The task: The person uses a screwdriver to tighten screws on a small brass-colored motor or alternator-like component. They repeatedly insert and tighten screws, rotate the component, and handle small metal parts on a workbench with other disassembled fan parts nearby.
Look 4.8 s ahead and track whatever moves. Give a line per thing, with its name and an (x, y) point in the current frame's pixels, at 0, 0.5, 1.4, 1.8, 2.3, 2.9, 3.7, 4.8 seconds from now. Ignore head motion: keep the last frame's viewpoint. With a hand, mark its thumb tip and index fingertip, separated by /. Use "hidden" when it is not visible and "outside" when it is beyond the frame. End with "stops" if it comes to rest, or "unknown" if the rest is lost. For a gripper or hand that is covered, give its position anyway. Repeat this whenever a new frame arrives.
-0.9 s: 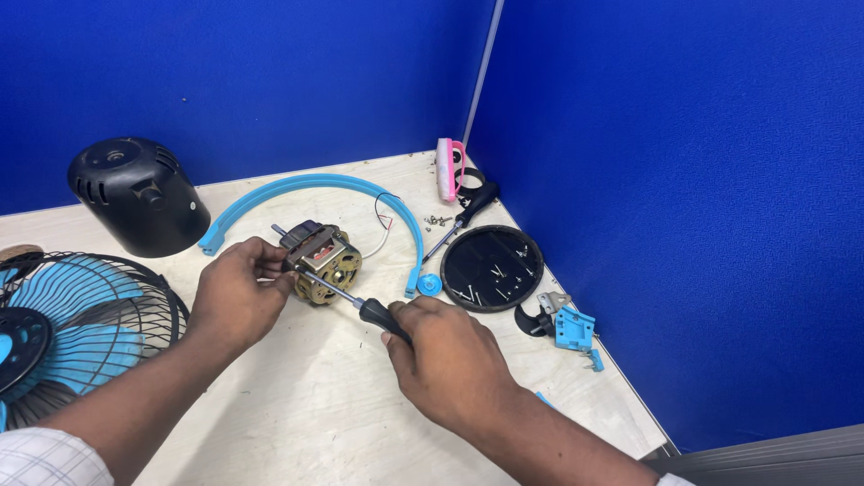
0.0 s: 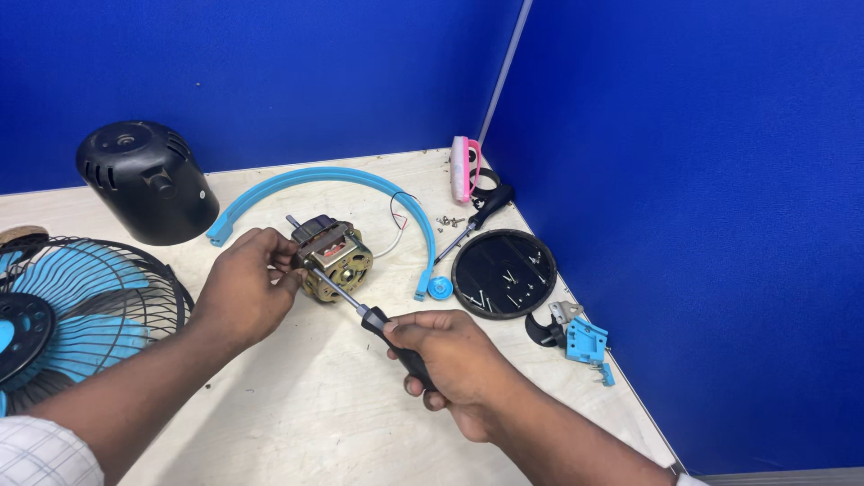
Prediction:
brass-colored fan motor: (332, 258) (333, 258) (334, 257) (335, 256) (332, 259) (336, 258) (320, 264) (328, 281)
black-handled Phillips screwdriver: (377, 323) (380, 316) (376, 322) (386, 314) (375, 318) (380, 326) (423, 324) (451, 352)
left hand: (296, 277)/(290, 258) (299, 271)/(293, 257) (299, 270)/(290, 261) (301, 272)/(294, 260) (301, 271)/(293, 260) (311, 277)/(290, 264) (338, 283)/(285, 211) (374, 357)/(371, 314)
right hand: (391, 333)/(384, 342) (392, 341)/(392, 317) (405, 330)/(400, 330) (422, 331)/(427, 317) (391, 336)/(383, 328) (412, 343)/(393, 341) (432, 345)/(426, 349) (459, 386)/(457, 360)

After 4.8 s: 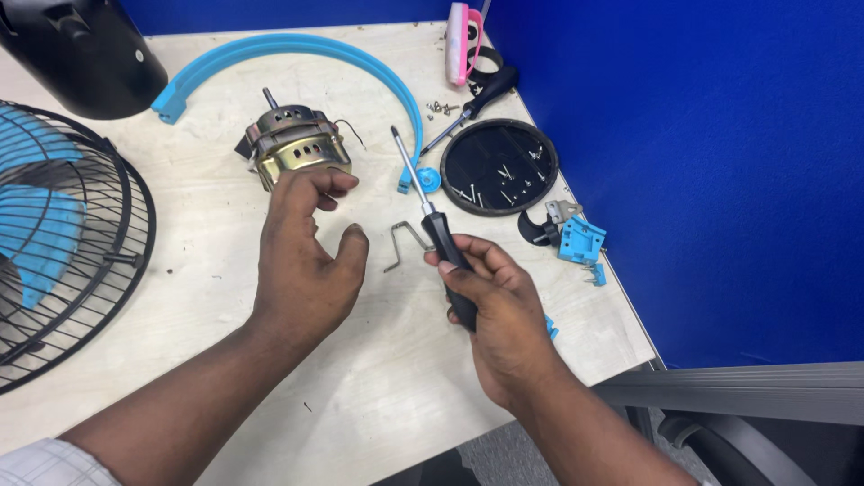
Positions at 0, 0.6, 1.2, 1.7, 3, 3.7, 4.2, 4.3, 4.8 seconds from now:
black-handled Phillips screwdriver: (437, 229) (442, 237) (450, 211) stops
long silver screw: (459, 193) (459, 193) (459, 193) (450, 185) (321, 213) (318, 184) (326, 183) (322, 183) (333, 196)
left hand: (353, 233)/(349, 184) (421, 249)/(431, 221) (434, 224)/(442, 205) (425, 202)/(433, 181) (306, 208)/(294, 185) (253, 175)/(279, 175) (254, 173)/(273, 167) (270, 163)/(291, 173) (334, 174)/(329, 170)
right hand: (444, 266)/(442, 241) (445, 284)/(464, 249) (472, 196)/(467, 193) (466, 194)/(457, 193) (332, 222)/(334, 224) (324, 199)/(329, 205) (333, 199)/(341, 208) (331, 200)/(336, 209) (338, 209)/(343, 215)

